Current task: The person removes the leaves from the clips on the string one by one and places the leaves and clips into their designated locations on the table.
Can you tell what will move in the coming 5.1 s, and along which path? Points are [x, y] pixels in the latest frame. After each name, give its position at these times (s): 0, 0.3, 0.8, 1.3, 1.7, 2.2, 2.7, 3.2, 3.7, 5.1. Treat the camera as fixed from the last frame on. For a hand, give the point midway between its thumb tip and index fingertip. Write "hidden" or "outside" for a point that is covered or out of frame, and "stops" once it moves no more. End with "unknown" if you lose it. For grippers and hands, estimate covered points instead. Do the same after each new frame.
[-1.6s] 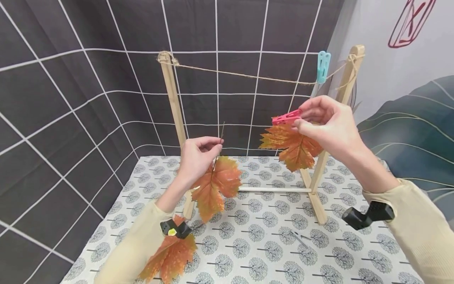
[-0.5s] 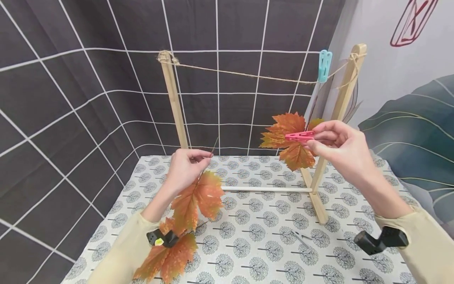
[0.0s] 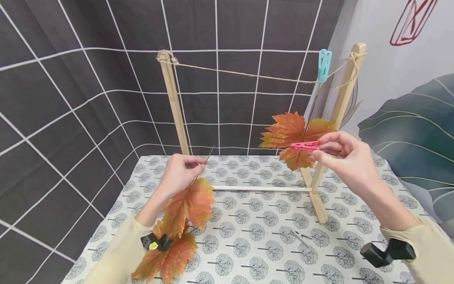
orange maple leaf: [187, 205] [183, 210] [178, 215] [175, 222] [172, 225] [169, 232] [168, 235] [168, 238] [169, 241] [171, 248]
pink-red clothespin: [305, 147] [307, 151] [309, 157] [311, 166] [313, 176] [316, 188] [320, 196] [319, 201] [318, 207] [316, 219]
left hand: [207, 165] [206, 171] [203, 177] [201, 183] [198, 189] [195, 195] [195, 202] [195, 206] [197, 210] [201, 218]
right hand: [319, 150] [322, 154] [323, 161] [324, 171] [324, 180] [328, 192] [331, 200] [330, 205] [328, 212] [327, 224]

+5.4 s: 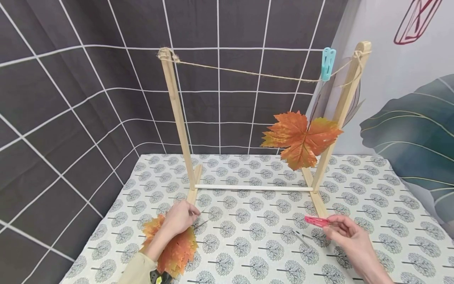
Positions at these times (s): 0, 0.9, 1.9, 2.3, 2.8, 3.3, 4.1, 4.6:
pink-red clothespin: [317, 222] [317, 227] [315, 229] [315, 230] [315, 231] stops
right hand: [328, 227] [327, 231] [326, 233] [325, 235] [325, 238] [325, 240] [325, 239] [325, 236]

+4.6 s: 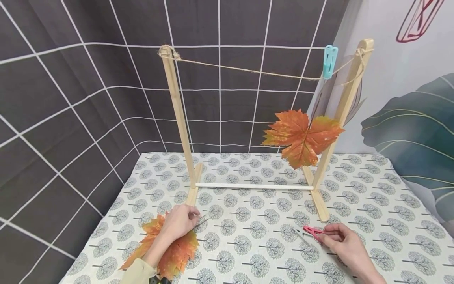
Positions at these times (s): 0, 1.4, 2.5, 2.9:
orange maple leaf: [173, 247] [157, 230] stops
left hand: [201, 220] [244, 159] [282, 129] [293, 119]
right hand: [325, 234] [346, 178] [365, 114] [367, 89]

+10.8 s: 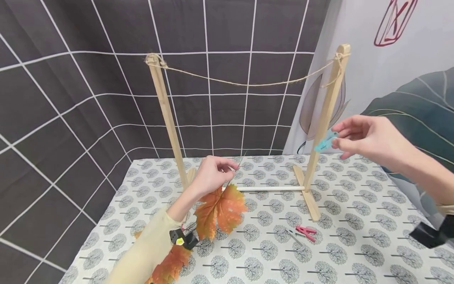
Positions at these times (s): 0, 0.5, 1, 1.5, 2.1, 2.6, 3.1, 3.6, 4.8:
orange maple leaf: [220, 209] [209, 215] [197, 221] [187, 227] [179, 235] [173, 239] [170, 244] [168, 246] [168, 251]
light blue clothespin: [326, 142] [327, 161] [330, 169] [330, 179] [327, 188] [326, 197] [326, 204] [326, 213] [316, 233]
left hand: [238, 172] [231, 179] [221, 185] [215, 191] [207, 198] [201, 202] [198, 208] [195, 212] [196, 220]
right hand: [341, 138] [341, 158] [345, 170] [345, 179] [343, 190] [339, 200] [339, 207] [337, 216] [328, 237]

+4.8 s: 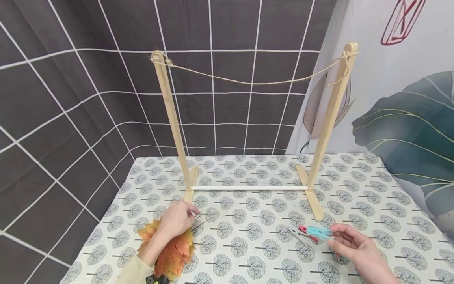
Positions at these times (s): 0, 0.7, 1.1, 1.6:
light blue clothespin: [319, 233] [312, 243] [309, 247] [308, 249]
right hand: [332, 237] [325, 247] [321, 251] [320, 253]

